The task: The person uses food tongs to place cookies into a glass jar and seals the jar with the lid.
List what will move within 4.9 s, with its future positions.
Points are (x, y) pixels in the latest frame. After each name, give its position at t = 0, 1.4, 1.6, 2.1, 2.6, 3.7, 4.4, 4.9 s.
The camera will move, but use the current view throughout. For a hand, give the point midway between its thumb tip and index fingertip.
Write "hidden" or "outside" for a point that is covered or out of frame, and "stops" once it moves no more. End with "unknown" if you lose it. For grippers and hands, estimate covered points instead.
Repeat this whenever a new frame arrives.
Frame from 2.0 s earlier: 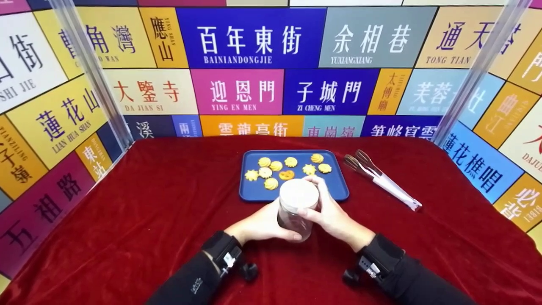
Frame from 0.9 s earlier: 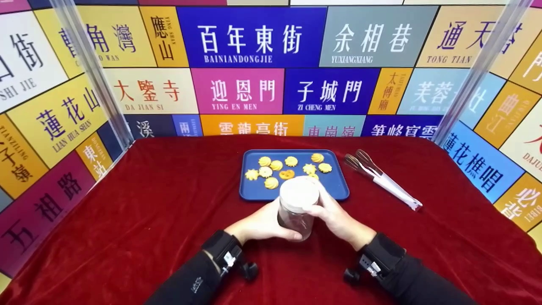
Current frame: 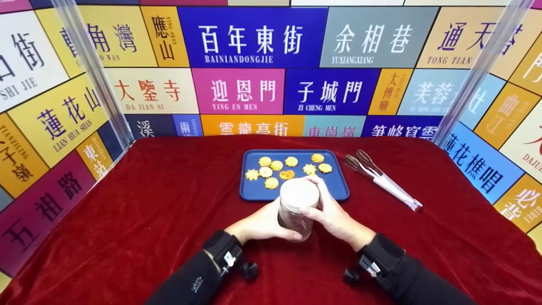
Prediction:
white round jar lid: (299, 193) (299, 193) (299, 193) (300, 193) (299, 193) (299, 193) (300, 192) (313, 178)
right hand: (306, 190) (305, 186) (305, 189) (306, 191) (306, 189) (304, 191) (305, 190) (317, 176)

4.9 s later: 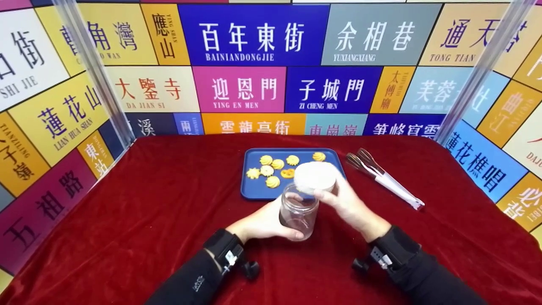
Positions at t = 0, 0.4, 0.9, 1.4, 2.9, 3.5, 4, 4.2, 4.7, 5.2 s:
white round jar lid: (315, 177) (329, 167) (333, 183) (333, 199) (334, 220) stops
metal food tongs with white handles: (384, 178) (384, 178) (384, 178) (384, 178) (384, 178) (384, 178) (382, 176) (382, 176) (386, 172) (371, 163)
right hand: (318, 175) (332, 163) (329, 175) (330, 197) (332, 216) (378, 168) (383, 177) (384, 177) (387, 173) (370, 159)

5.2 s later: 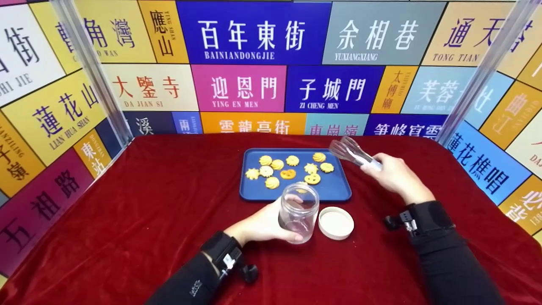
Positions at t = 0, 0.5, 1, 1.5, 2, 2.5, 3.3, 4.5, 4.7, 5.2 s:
metal food tongs with white handles: (373, 165) (357, 173) (356, 176) (356, 177) (359, 169) (362, 156) (353, 167) (349, 186) stops
round ridged yellow cookie: (327, 168) (327, 168) (327, 168) (327, 166) (329, 156) (330, 140) (307, 156) (302, 185) (303, 185) (295, 229)
right hand: (371, 161) (359, 171) (357, 175) (358, 178) (361, 171) (364, 156) (354, 168) (352, 192) stops

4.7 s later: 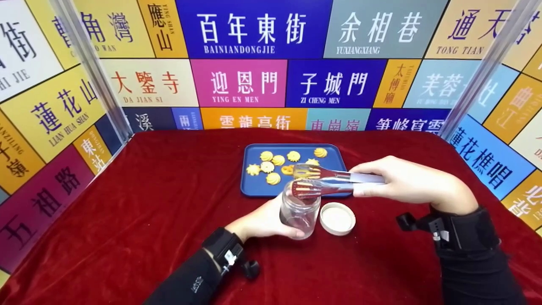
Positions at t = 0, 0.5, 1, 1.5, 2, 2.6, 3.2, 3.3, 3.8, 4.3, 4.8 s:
metal food tongs with white handles: (351, 182) (350, 181) (357, 158) (355, 170) (348, 177) (350, 178) (345, 176) (344, 179) (344, 180) (348, 174) (359, 160)
round ridged yellow cookie: (304, 180) (296, 225) stops
smiley-face yellow cookie: (314, 174) (314, 174) (314, 174) (314, 174) (314, 174) (313, 175) (307, 176) (307, 176) (311, 174) (315, 169) (321, 151)
right hand: (355, 187) (355, 184) (360, 160) (361, 174) (354, 183) (354, 182) (349, 180) (348, 183) (347, 184) (353, 177) (364, 164)

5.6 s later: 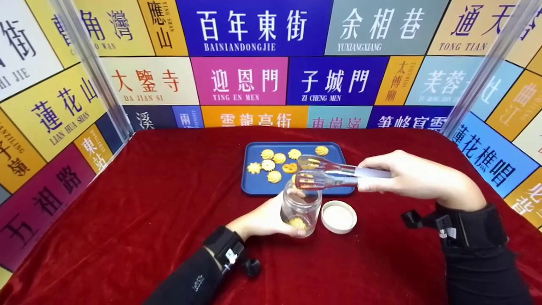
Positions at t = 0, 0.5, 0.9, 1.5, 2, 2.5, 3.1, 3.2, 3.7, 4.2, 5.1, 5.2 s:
metal food tongs with white handles: (354, 175) (352, 180) (353, 175) (353, 165) (338, 179) (336, 184) (344, 178) (342, 179) (340, 180) (341, 181) (354, 165) (356, 162)
smiley-face yellow cookie: (307, 175) (294, 217) stops
small pale yellow cookie: (299, 186) (299, 186) (299, 186) (299, 186) (299, 186) hidden hidden hidden (309, 173) (310, 173) (319, 156) (320, 153)
right hand: (361, 182) (361, 185) (360, 181) (359, 170) (342, 183) (342, 187) (349, 182) (347, 182) (345, 184) (347, 183) (360, 168) (361, 165)

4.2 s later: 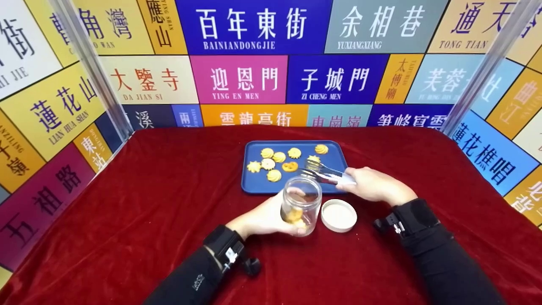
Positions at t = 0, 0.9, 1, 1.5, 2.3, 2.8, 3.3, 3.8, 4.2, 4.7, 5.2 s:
metal food tongs with white handles: (341, 180) (354, 163) (356, 161) (358, 154) (351, 173) (349, 177) (351, 171) (360, 148) (350, 159) (342, 166) (342, 170)
small pale yellow cookie: (310, 172) (319, 155) (320, 152) (318, 144) (305, 172) (303, 176) (305, 221) stops
right hand: (347, 182) (360, 167) (361, 164) (362, 158) (359, 179) (358, 182) (359, 177) (364, 152) (356, 163) (347, 167) (345, 171)

